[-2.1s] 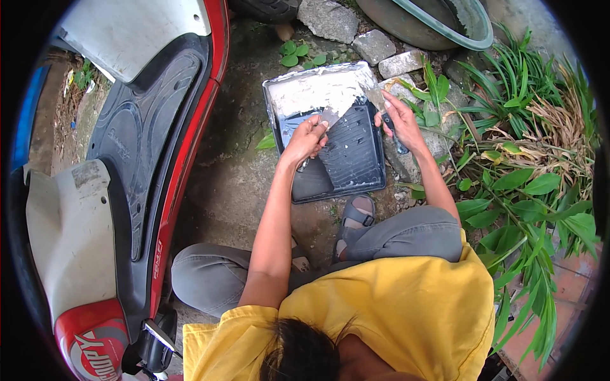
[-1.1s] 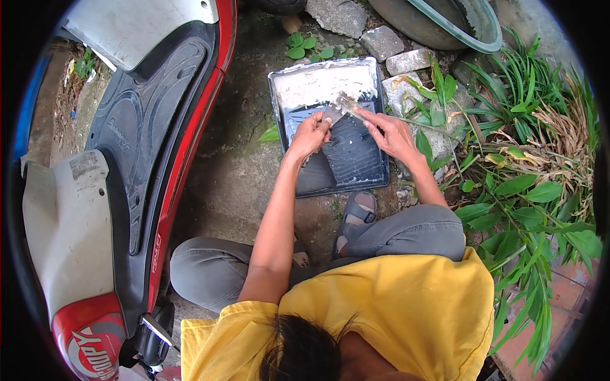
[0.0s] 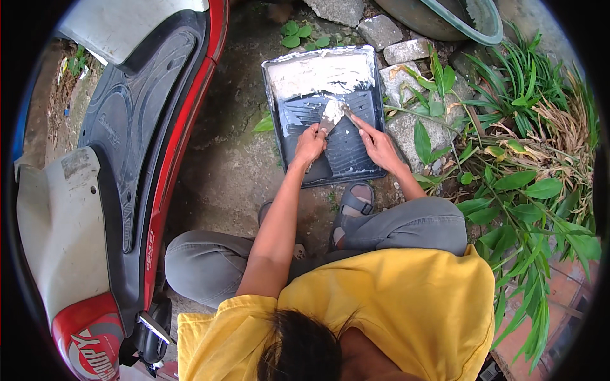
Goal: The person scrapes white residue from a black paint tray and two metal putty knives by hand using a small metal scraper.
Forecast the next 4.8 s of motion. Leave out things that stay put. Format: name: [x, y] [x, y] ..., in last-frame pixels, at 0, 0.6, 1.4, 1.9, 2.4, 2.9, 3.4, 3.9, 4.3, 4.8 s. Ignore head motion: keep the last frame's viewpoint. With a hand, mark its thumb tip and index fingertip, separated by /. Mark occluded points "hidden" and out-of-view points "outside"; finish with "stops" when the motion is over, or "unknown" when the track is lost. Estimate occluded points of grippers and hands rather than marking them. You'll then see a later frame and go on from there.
metal putty knife with dark handle: [323, 129] [319, 128] [323, 129] [323, 130] [324, 139] [321, 142] [298, 121] [309, 117] [303, 115] [310, 119]
metal scraper with black and blue handle: [358, 123] [352, 123] [353, 127] [357, 125] [382, 112] [381, 116] [371, 116] [350, 112] [360, 118] [364, 109]
left hand: [323, 128]/[326, 133] [322, 128]/[322, 132] [325, 126]/[326, 132] [325, 127]/[325, 132] [328, 137]/[325, 144] [324, 139]/[319, 148] [301, 118]/[303, 123] [313, 111]/[315, 116] [308, 109]/[309, 114] [313, 114]/[316, 119]
right hand: [361, 130]/[354, 113] [355, 132]/[343, 112] [356, 133]/[343, 115] [359, 126]/[349, 113] [382, 104]/[373, 102] [383, 107]/[370, 107] [372, 116]/[369, 99] [355, 123]/[341, 101] [368, 127]/[354, 108] [364, 107]/[358, 91]

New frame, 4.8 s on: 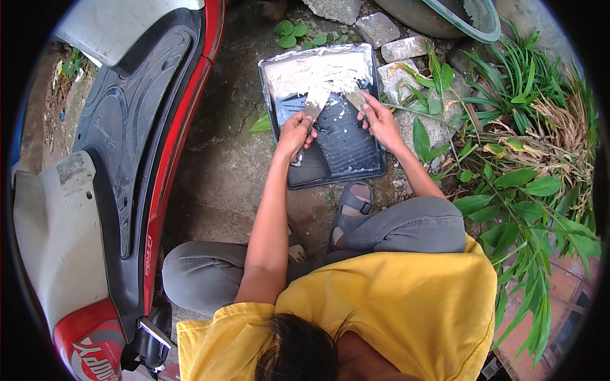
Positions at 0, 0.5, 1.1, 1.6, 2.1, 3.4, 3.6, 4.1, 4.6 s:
metal putty knife with dark handle: [309, 118] [311, 115] [307, 112] [287, 110] [304, 132] [316, 134] [316, 135] stops
metal scraper with black and blue handle: [363, 108] [351, 112] [365, 110] [377, 138] [367, 141] [363, 124] [361, 125] [355, 133] [358, 134]
left hand: [312, 113]/[315, 117] [316, 107]/[317, 112] [313, 105]/[315, 110] [289, 106]/[294, 108] [303, 130]/[301, 130] [316, 135]/[317, 139] [316, 135]/[318, 139] [321, 133]/[323, 138] [322, 131]/[325, 135]
right hand: [363, 106]/[357, 89] [357, 121]/[343, 101] [370, 111]/[364, 93] [376, 132]/[372, 119] [366, 136]/[363, 122] [370, 124]/[359, 109] [367, 129]/[357, 113] [360, 143]/[351, 124] [362, 144]/[350, 126]

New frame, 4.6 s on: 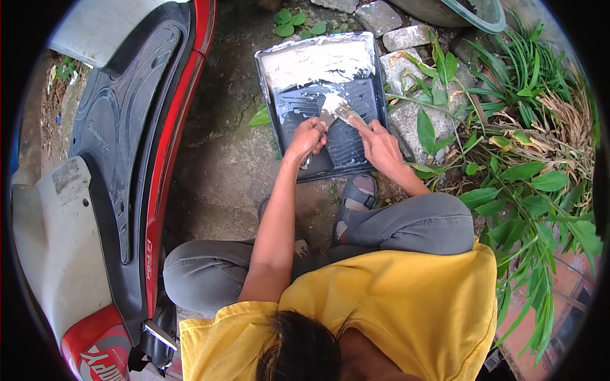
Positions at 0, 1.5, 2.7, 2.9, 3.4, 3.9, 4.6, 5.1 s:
metal putty knife with dark handle: [322, 124] [320, 113] stops
metal scraper with black and blue handle: [361, 125] [372, 105] [353, 119] [369, 109] [359, 106] [378, 107] [373, 104] [363, 108]
left hand: [324, 122]/[327, 126] [324, 109]/[327, 113] [322, 104]/[319, 105] [325, 103]/[332, 106] [324, 102]/[330, 105] [324, 102]/[329, 109] [325, 104]/[330, 112] [327, 106]/[331, 113]
right hand: [365, 135]/[352, 116] [375, 101]/[370, 90] [357, 107]/[346, 104] [370, 94]/[358, 88] [362, 117]/[351, 96] [377, 91]/[371, 103] [369, 96]/[370, 112] [358, 98]/[362, 115]

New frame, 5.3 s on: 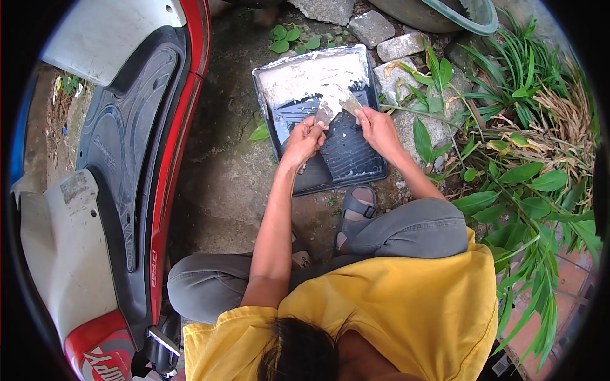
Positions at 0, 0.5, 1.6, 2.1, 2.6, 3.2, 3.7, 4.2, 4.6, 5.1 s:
metal scraper with black and blue handle: [360, 114] [355, 111] [360, 128] [376, 101] [366, 109] [371, 103] [366, 112] [367, 115] [376, 128] [364, 128]
left hand: [323, 120]/[328, 127] [321, 112]/[326, 120] [315, 109]/[318, 117] [318, 118]/[321, 125] [318, 120]/[321, 127] [317, 119]/[320, 127] [314, 118]/[318, 126] [315, 116]/[320, 123] [313, 113]/[316, 121] [319, 112]/[323, 121]
right hand: [357, 110]/[360, 117] [356, 118]/[351, 97] [362, 113]/[355, 130] [382, 97]/[376, 95] [371, 107]/[366, 104] [373, 105]/[368, 100] [365, 116]/[365, 103] [362, 120]/[364, 105] [373, 130]/[374, 117] [366, 112]/[354, 117]

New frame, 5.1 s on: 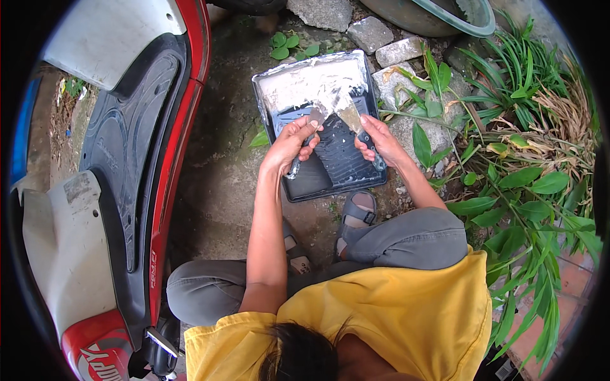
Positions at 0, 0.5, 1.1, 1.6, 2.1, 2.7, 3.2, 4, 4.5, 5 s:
metal putty knife with dark handle: [312, 125] [309, 123] [281, 129] [295, 143] [298, 141] [299, 142] [303, 140] [307, 135] [309, 139] [304, 136]
metal scraper with black and blue handle: [361, 134] [367, 99] [359, 128] [361, 119] [347, 115] [347, 114] [356, 112] [366, 121] [360, 118] [358, 120]
left hand: [317, 119]/[321, 128] [314, 118]/[317, 125] [286, 127]/[290, 134] [296, 142]/[296, 149] [299, 140]/[301, 147] [301, 139]/[303, 146] [305, 136]/[306, 143] [309, 132]/[312, 140] [312, 138]/[313, 146] [308, 135]/[309, 143]
right hand: [363, 118]/[352, 123] [370, 111]/[366, 93] [365, 135]/[357, 120] [368, 125]/[358, 111] [359, 123]/[343, 106] [356, 118]/[341, 104] [363, 119]/[352, 101] [372, 120]/[362, 109] [372, 118]/[358, 110] [373, 126]/[359, 117]

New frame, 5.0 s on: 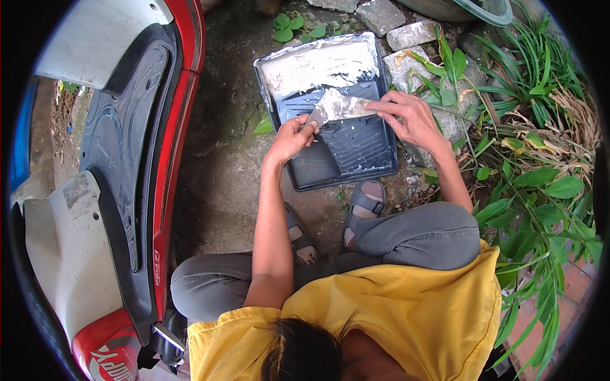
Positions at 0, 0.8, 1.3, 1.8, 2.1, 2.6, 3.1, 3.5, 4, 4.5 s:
metal putty knife with dark handle: [312, 122] [313, 118] [314, 120] [322, 128] stops
metal scraper with black and blue handle: [370, 107] [364, 113] [369, 113] [360, 125] [348, 132] [356, 121] [355, 121] [358, 121] [360, 114] [362, 114]
left hand: [316, 121]/[317, 129] [315, 116]/[318, 125] [320, 118]/[321, 127] [323, 127]/[326, 137] [325, 127]/[328, 137] stops
right hand: [386, 113]/[371, 104] [379, 118]/[363, 107] [385, 119]/[368, 104] [373, 137]/[354, 115] [364, 143]/[342, 123] [369, 135]/[351, 112] [369, 135]/[354, 110] [368, 132]/[355, 108] [370, 126]/[357, 102] [372, 126]/[360, 102]

